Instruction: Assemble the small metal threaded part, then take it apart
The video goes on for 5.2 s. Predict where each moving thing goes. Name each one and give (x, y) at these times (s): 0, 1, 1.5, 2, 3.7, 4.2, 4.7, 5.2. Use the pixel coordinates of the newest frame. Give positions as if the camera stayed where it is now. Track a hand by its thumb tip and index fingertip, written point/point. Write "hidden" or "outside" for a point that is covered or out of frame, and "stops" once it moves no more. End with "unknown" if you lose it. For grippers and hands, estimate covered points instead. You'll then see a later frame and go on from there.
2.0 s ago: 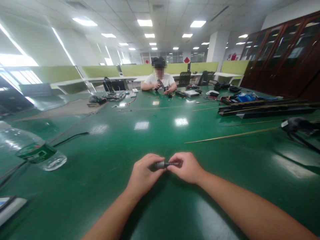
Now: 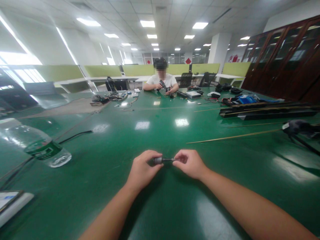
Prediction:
small metal threaded part: (160, 160) (121, 166) (84, 196) outside outside (80, 201) (113, 175) (163, 160)
left hand: (161, 163)/(162, 157) (136, 166)/(131, 160) unknown
right hand: (174, 163)/(175, 162) (178, 149)/(183, 163) (176, 151)/(181, 165) (172, 157)/(179, 168) (166, 176)/(172, 175) (166, 177)/(171, 175) (166, 171)/(173, 173) (174, 165)/(177, 164)

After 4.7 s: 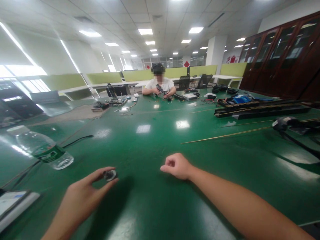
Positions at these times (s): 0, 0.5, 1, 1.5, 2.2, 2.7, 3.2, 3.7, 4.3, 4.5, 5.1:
small metal threaded part: (110, 175) (157, 160) (159, 163) (158, 160) (157, 155) (157, 156) (159, 160) (159, 163) stops
left hand: (116, 181)/(112, 172) (162, 164)/(160, 159) (162, 167)/(164, 159) (162, 164)/(160, 157) (160, 160)/(159, 154) (159, 160)/(158, 151) (162, 164)/(162, 158) (162, 165)/(164, 158) (162, 166)/(163, 160) stops
right hand: (160, 171)/(167, 172) (168, 165)/(171, 163) (167, 168)/(164, 160) (163, 165)/(161, 158) (163, 168)/(160, 159) (164, 167)/(161, 159) (165, 165)/(163, 159) (165, 165)/(163, 162) (165, 166)/(164, 164) stops

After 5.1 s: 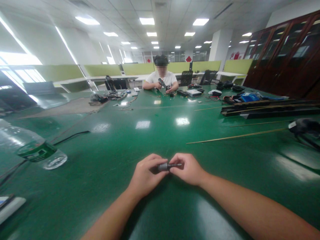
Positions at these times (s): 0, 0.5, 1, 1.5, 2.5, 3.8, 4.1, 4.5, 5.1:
small metal threaded part: (165, 167) (164, 166) (165, 167) (165, 167) (163, 166) (157, 164) (156, 164) (156, 164) (151, 160)
left hand: (167, 170)/(169, 163) (167, 171)/(169, 163) (167, 170)/(169, 163) (167, 171)/(169, 163) (166, 170)/(167, 162) (159, 167)/(162, 161) (157, 166)/(161, 158) (158, 166)/(161, 161) (156, 162)/(156, 156)
right hand: (172, 169)/(170, 167) (172, 170)/(170, 167) (172, 170)/(170, 167) (171, 170)/(170, 168) (170, 169)/(171, 167) (171, 167)/(173, 165) (171, 168)/(173, 166) (171, 168)/(173, 165) (178, 153)/(179, 160)

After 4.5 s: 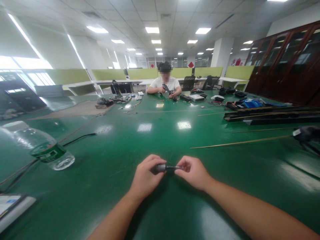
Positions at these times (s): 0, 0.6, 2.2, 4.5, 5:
small metal threaded part: (163, 167) (159, 164) outside hidden (167, 172)
left hand: (163, 170)/(167, 164) (162, 166)/(161, 160) (143, 199)/(143, 187) unknown
right hand: (176, 172)/(178, 170) (183, 157)/(184, 164) (174, 163)/(181, 176) (169, 196)/(178, 191) (173, 186)/(180, 182)

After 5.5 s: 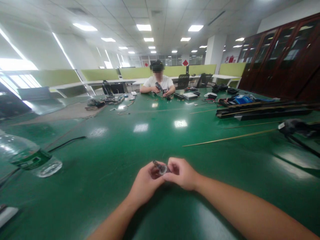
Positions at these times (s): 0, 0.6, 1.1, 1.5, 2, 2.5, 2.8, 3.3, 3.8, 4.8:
left hand: (170, 176)/(167, 170) (169, 173)/(166, 168) (165, 168)/(161, 168) (164, 171)/(162, 164) (164, 175)/(164, 166) (162, 174)/(163, 165) (162, 174)/(162, 171) stops
right hand: (163, 179)/(173, 174) (162, 182)/(171, 173) (163, 185)/(168, 174) (168, 175)/(166, 169) (170, 175)/(166, 169) (169, 174)/(165, 169) (167, 175)/(164, 171) (165, 174)/(165, 174) stops

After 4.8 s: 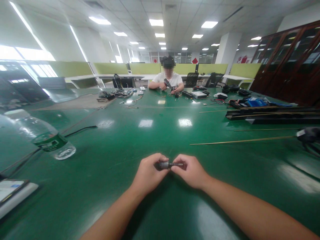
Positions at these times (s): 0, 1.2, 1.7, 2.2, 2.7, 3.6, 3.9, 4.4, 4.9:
small metal threaded part: (166, 165) (164, 163) (162, 162) (161, 161) (161, 160) (160, 159) (160, 159) (160, 159) (147, 142)
left hand: (168, 167)/(168, 164) (166, 166)/(166, 162) (164, 165)/(165, 161) (163, 165)/(164, 160) (162, 164)/(163, 159) (162, 163)/(163, 158) (162, 163)/(162, 158) (162, 163)/(162, 158) (152, 145)/(147, 143)
right hand: (173, 168)/(173, 168) (173, 166)/(174, 165) (174, 164)/(175, 164) (175, 164)/(175, 164) (175, 163)/(176, 163) (175, 163)/(176, 163) (175, 163)/(176, 163) (175, 163)/(176, 163) (179, 157)/(186, 171)

